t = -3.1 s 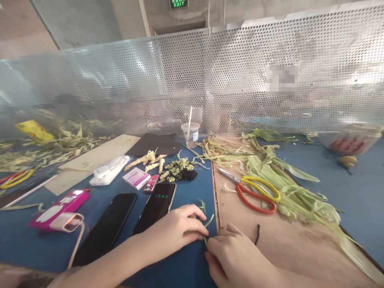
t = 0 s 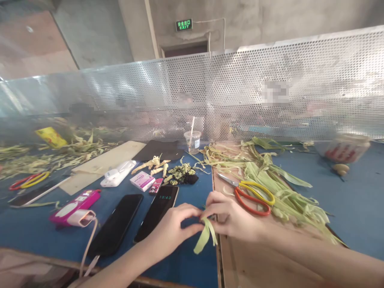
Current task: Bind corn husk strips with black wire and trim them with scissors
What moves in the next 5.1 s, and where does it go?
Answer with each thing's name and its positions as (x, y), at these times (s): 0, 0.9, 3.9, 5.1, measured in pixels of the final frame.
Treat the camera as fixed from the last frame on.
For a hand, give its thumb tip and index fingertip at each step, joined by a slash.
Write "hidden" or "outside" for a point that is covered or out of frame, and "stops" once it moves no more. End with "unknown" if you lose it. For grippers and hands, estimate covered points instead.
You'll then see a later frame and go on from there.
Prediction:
green corn husk strip: (205, 228) (183, 151) (152, 156) (151, 157)
left hand: (203, 227)/(207, 221) (178, 153)/(180, 153) (154, 153)/(153, 151) (153, 154)/(152, 151)
right hand: (207, 223)/(203, 224) (190, 184)/(186, 178) unknown

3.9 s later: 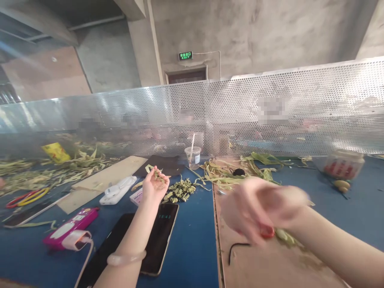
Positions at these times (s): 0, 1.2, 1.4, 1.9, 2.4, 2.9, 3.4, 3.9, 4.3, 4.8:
small bound husk bundle: hidden hidden (187, 182) (188, 165) hidden hidden hidden hidden hidden hidden
small bound husk bundle: hidden hidden hidden hidden (186, 180) (188, 169) hidden hidden hidden hidden
small bound husk bundle: hidden hidden hidden hidden hidden hidden hidden (172, 185) (174, 173) hidden

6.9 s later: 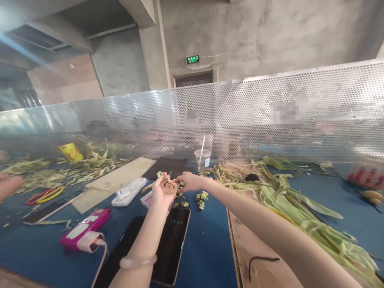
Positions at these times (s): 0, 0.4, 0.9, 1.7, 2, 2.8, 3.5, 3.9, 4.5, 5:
green corn husk strip: (163, 178) (163, 178) (164, 178) (164, 178) (163, 178) (168, 175) (225, 199) (232, 207) (232, 211) (226, 201)
small bound husk bundle: (184, 204) (184, 204) (184, 204) (183, 199) (181, 195) hidden hidden hidden hidden hidden
left hand: (166, 176)/(165, 174) (165, 176)/(165, 174) (166, 176)/(165, 174) (165, 177)/(165, 174) (165, 176)/(165, 174) (170, 173)/(170, 171) (225, 200)/(228, 200) (236, 206)/(240, 213) (233, 208)/(235, 212) (228, 199)/(229, 198)
right hand: (180, 194)/(176, 181) (183, 185)/(180, 179) unknown

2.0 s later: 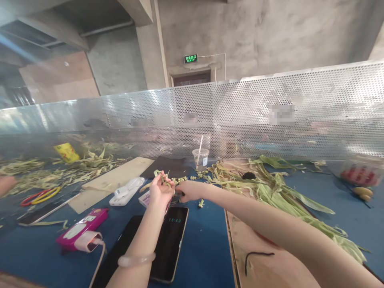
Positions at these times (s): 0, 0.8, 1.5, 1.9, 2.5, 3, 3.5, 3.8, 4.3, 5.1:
green corn husk strip: (161, 177) (165, 174) (222, 197) (229, 204) (228, 209) (223, 199) (234, 198) (233, 207) (236, 211) (239, 209)
short black wire: (254, 254) (254, 254) (254, 254) (254, 254) (254, 254) (249, 253) (227, 194) (230, 201) (227, 201) (235, 203)
left hand: (163, 175)/(163, 173) (167, 172)/(168, 170) (222, 198)/(225, 198) (232, 203)/(236, 210) (230, 205)/(232, 209) (224, 197)/(226, 196) (234, 199)/(236, 200) (235, 202)/(237, 201) (238, 206)/(240, 205) (239, 207)/(241, 217)
right hand: (182, 201)/(181, 196) (192, 177)/(190, 175) (227, 196)/(223, 199) (233, 200)/(232, 204) (232, 200)/(235, 205) (268, 249)/(261, 252) (241, 197)/(241, 204) (241, 201)/(241, 205) (243, 211)/(239, 204) (241, 214)/(244, 212)

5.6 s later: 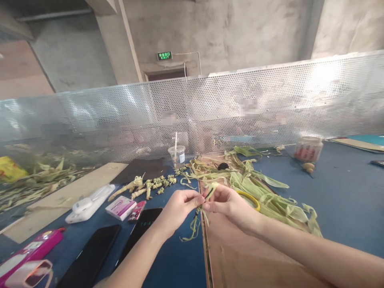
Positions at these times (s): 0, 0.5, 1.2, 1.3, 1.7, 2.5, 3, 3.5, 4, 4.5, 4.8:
green corn husk strip: (203, 204) (201, 204) (209, 195) (208, 195) (205, 204) (208, 197) (209, 196) stops
left hand: (206, 198)/(209, 205) (206, 197)/(208, 209) (209, 199)/(209, 203) (209, 199)/(208, 206) (206, 200)/(204, 209) (205, 195)/(204, 202) (206, 195)/(207, 202) stops
right hand: (206, 207)/(212, 204) (207, 205)/(210, 206) (205, 203)/(210, 206) (205, 204)/(209, 206) (205, 208)/(211, 209) (208, 207)/(213, 206) (210, 206)/(212, 205) (209, 203)/(210, 201) (208, 201)/(214, 203) (212, 198)/(208, 196) (213, 196)/(208, 196)

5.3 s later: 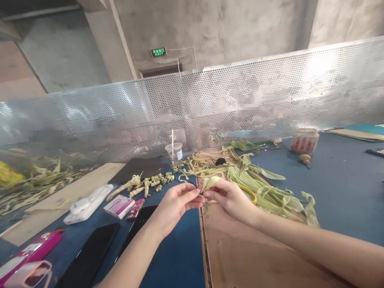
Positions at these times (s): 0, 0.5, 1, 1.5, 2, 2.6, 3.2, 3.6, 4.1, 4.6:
green corn husk strip: (206, 189) (204, 193) (208, 190) (209, 189) (209, 190) (206, 193) (206, 193) (203, 194) (203, 192) (200, 245)
left hand: (200, 191)/(200, 193) (201, 193)/(204, 196) (207, 198)/(204, 197) (207, 199)/(204, 199) (208, 198)/(205, 198) (205, 198)/(203, 200) (206, 203)/(207, 203) (203, 196)/(206, 198) (202, 194)/(204, 197) (192, 253)/(204, 257)
right hand: (205, 194)/(204, 195) (204, 197)/(206, 200) (206, 190)/(207, 196) (206, 191)/(210, 197) (206, 191)/(208, 196) (206, 194)/(210, 200) (206, 198)/(208, 204) (205, 193)/(206, 197) (204, 198)/(203, 196) (208, 246)/(204, 255)

